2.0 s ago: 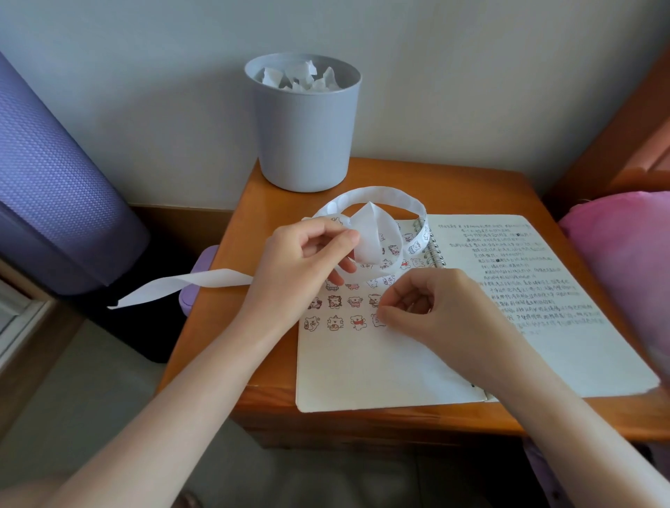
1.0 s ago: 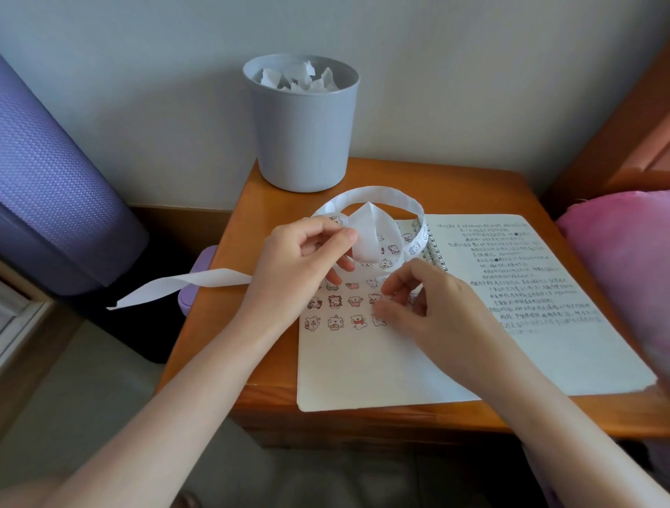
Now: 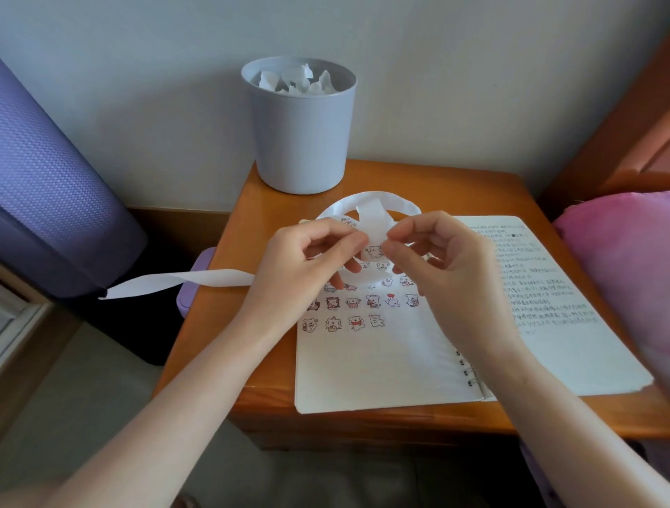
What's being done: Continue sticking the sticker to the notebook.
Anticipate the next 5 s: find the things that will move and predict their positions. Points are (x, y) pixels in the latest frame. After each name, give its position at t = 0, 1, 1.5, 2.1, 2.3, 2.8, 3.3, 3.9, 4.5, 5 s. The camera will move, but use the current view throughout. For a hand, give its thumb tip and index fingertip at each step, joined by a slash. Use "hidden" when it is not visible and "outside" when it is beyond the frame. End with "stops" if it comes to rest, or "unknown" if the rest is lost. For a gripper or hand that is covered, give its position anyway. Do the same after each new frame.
small cartoon sticker: (374, 252) (369, 254) (372, 264) (400, 313) (399, 316) stops
right hand: (382, 242)/(386, 236) (376, 253)/(375, 250) (371, 262)/(374, 258) (395, 304)/(402, 308) (394, 307)/(399, 311) (391, 309)/(398, 311) (390, 311)/(398, 314) (391, 304)/(407, 298) (395, 306)/(405, 293) (373, 265)/(381, 254)

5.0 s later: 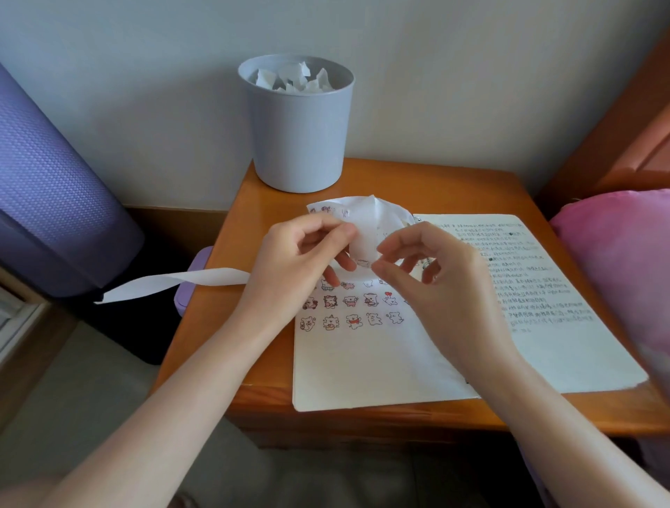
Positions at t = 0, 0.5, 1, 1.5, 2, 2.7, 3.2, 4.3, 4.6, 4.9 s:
small cartoon sticker: hidden (373, 251) (371, 255) (371, 260) (405, 265) (416, 315) stops
left hand: (352, 227)/(361, 236) (359, 221)/(370, 246) (367, 240)/(370, 247) (362, 239)/(369, 251) (357, 236)/(363, 248) stops
right hand: (371, 263)/(378, 252) (382, 246)/(389, 242) (376, 251)/(377, 244) (377, 258)/(378, 256) (407, 262)/(410, 261) (407, 300)/(417, 308) (408, 305)/(417, 310) (413, 300)/(428, 294) (412, 295)/(431, 293) (407, 294)/(431, 291)

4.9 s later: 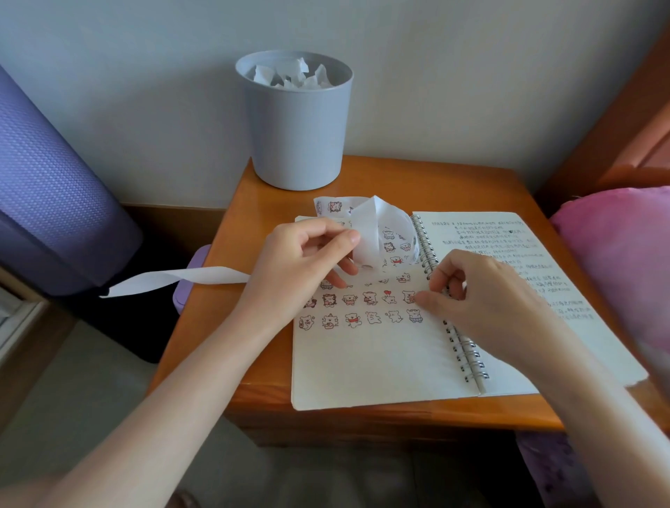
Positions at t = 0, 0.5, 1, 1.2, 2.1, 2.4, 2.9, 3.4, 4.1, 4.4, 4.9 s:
small cartoon sticker: hidden hidden hidden (370, 247) (367, 248) (369, 251) (349, 266) (309, 342) stops
left hand: (353, 234)/(362, 247) (353, 230)/(365, 241) (351, 219)/(363, 233) (358, 229)/(367, 240) (359, 235)/(367, 240) (360, 238)/(367, 245) (350, 232)/(360, 241) stops
right hand: (406, 292)/(430, 289) (404, 264)/(415, 267) (365, 256)/(373, 247) (373, 240)/(392, 222) (372, 244)/(373, 236) (371, 247)/(372, 243) (353, 268)/(358, 268) (310, 329)/(311, 337) (306, 334)/(308, 337) (303, 333)/(311, 324) (305, 318)/(316, 312)

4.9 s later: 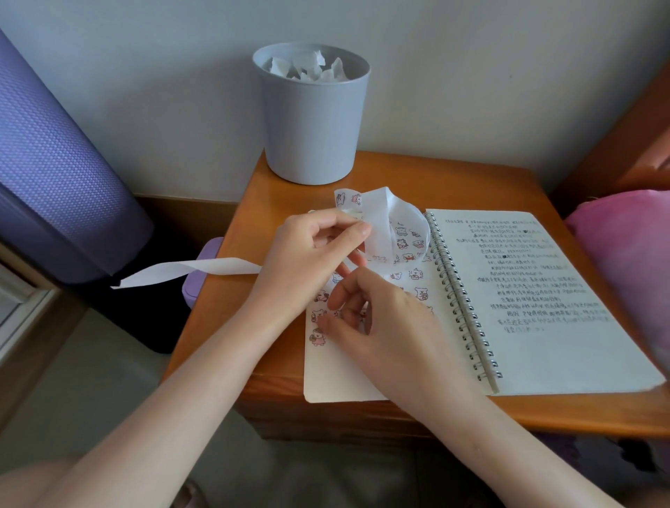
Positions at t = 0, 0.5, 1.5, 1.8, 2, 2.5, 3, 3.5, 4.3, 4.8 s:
small cartoon sticker: hidden hidden (380, 244) (379, 244) (379, 247) (376, 251) (347, 330) (343, 333) stops
right hand: (319, 312)/(329, 306) (383, 246)/(388, 242) (387, 236)/(386, 226) (385, 240)/(385, 232) (385, 240)/(384, 232) (383, 248)/(384, 243) (345, 317)/(349, 323) (339, 320)/(342, 328) (334, 320)/(348, 305) (340, 311)/(350, 308)

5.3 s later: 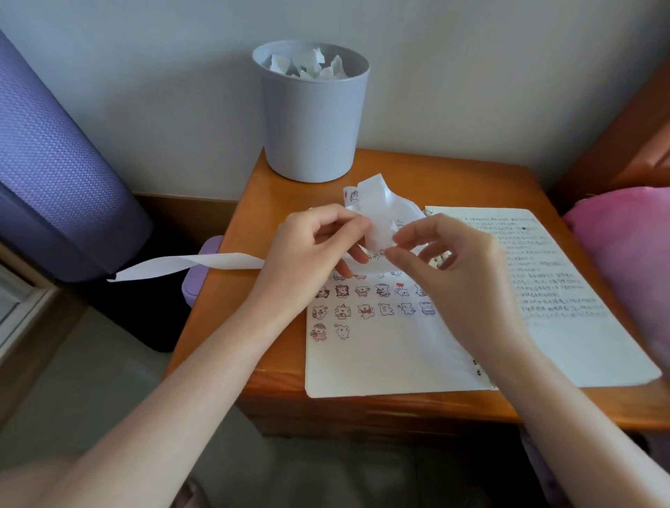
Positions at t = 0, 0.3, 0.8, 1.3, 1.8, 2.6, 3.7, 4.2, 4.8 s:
small cartoon sticker: hidden (382, 244) (380, 243) (381, 247) (377, 250) (366, 317) (364, 332) stops
left hand: (364, 219)/(375, 232) (370, 218)/(377, 234) (380, 229)/(385, 231) (383, 233)/(389, 234) (373, 229)/(381, 238) (368, 227)/(374, 242) stops
right hand: (386, 250)/(392, 241) (388, 238)/(396, 231) (389, 240)/(386, 234) (387, 242)/(389, 236) (383, 248)/(386, 247) (361, 306)/(367, 312) (358, 320)/(362, 325) (360, 320)/(373, 306) (358, 305)/(372, 302)

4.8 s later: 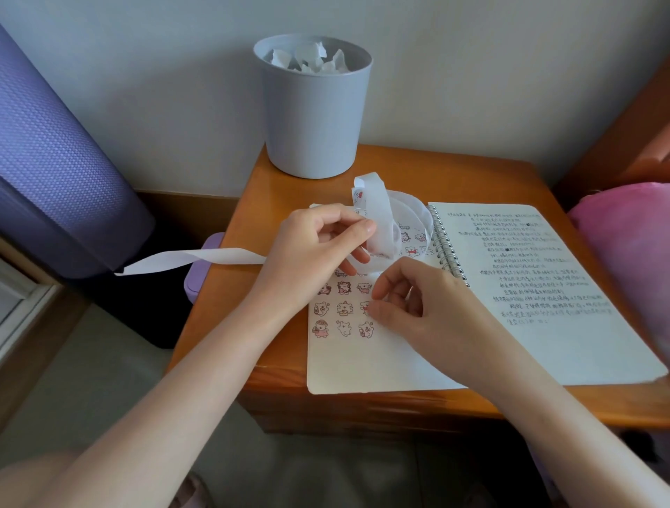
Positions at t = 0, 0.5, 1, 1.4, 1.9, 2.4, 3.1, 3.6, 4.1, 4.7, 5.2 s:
small cartoon sticker: hidden hidden hidden hidden (386, 239) (386, 239) (386, 244) (392, 255) (394, 319) (390, 328) (390, 330)
right hand: (360, 302)/(375, 299) (362, 321)/(368, 299) (374, 288)/(382, 286) (388, 247)/(393, 248) (394, 232)/(406, 222) (391, 240)/(393, 232) (391, 243)/(393, 237) (389, 254)/(391, 248) (387, 308)/(391, 311) (385, 315)/(389, 321) (384, 319)/(398, 296)

